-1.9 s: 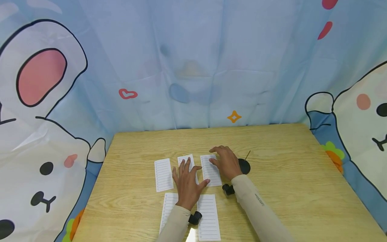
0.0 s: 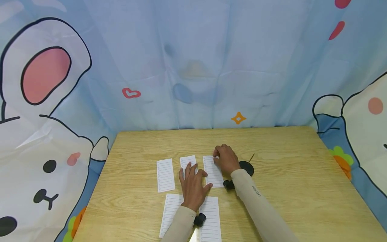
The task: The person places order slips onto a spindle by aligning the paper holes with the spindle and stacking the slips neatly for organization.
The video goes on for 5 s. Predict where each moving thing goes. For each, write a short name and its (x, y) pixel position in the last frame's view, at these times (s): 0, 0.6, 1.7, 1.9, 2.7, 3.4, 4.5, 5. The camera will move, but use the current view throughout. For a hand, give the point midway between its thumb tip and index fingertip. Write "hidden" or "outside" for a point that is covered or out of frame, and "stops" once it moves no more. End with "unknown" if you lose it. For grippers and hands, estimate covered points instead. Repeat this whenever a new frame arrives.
white lined order slip: (213, 171) (213, 171) (210, 165) (208, 162) (201, 157) (201, 158) (213, 157) (221, 155)
left hand: (220, 178) (220, 178) (219, 173) (218, 171) (207, 163) (206, 162) (211, 157) (218, 154)
right hand: (224, 157) (225, 156) (224, 150) (224, 148) (225, 149) (226, 149) (236, 147) (246, 145)

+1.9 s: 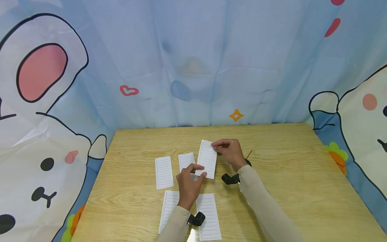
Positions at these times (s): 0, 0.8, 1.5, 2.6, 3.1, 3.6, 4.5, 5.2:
white lined order slip: (206, 159) (200, 154) (200, 155) (211, 153) (220, 152) (229, 151) (239, 155) (239, 158)
left hand: (216, 168) (205, 160) (204, 159) (209, 154) (216, 151) (226, 149) (235, 151) (235, 154)
right hand: (222, 145) (223, 146) (224, 146) (234, 144) (243, 142) (255, 140) (264, 145) (264, 148)

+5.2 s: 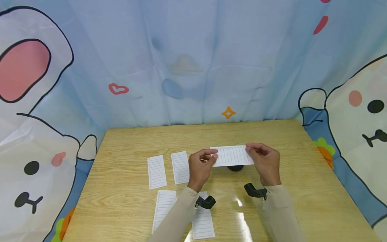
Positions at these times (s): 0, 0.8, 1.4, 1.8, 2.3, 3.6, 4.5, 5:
white lined order slip: (232, 156) (231, 157) (231, 159) (230, 161) (228, 163) (226, 168) stops
left hand: (228, 152) (227, 153) (227, 155) (227, 157) (225, 159) (223, 163) (223, 165) (223, 166)
right hand: (256, 145) (255, 146) (254, 149) (253, 150) (251, 153) (248, 159) stops

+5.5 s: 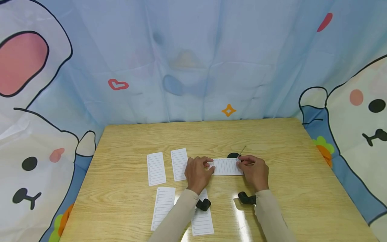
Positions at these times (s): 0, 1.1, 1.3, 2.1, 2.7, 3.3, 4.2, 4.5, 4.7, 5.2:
left hand: (224, 162) (219, 169) (217, 172) (208, 176) (205, 187) (205, 195) (207, 206) stops
right hand: (247, 159) (230, 169) (226, 172) unknown

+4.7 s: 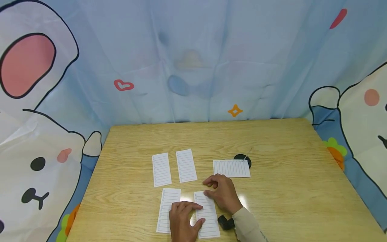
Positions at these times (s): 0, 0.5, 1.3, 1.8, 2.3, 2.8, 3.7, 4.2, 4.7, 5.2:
white lined order slip: (207, 214) (207, 214) (207, 214) (207, 214) (207, 215) (206, 212) (198, 194) (195, 190) stops
left hand: (214, 210) (215, 210) (214, 210) (214, 210) (214, 211) (214, 210) (204, 200) (198, 195) stops
right hand: (215, 187) (213, 187) (214, 191) (214, 191) (216, 191) (219, 188) (221, 177) stops

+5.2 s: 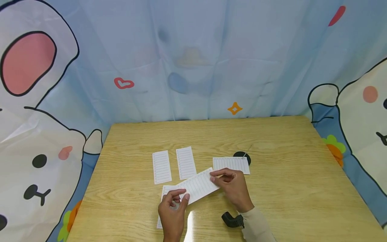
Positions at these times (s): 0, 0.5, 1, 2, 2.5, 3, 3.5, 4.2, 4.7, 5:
white lined order slip: (197, 186) (199, 185) (202, 183) (209, 177) (214, 173) (219, 167) (225, 162) (230, 158) (234, 155) (235, 155)
left hand: (199, 190) (198, 188) (200, 184) (206, 176) (210, 171) (215, 166) (220, 160) (226, 156) (228, 153) (229, 151)
right hand: (221, 174) (222, 173) (226, 171) (234, 167) (239, 164) (245, 159) (251, 155) (257, 151) (261, 148) (263, 148)

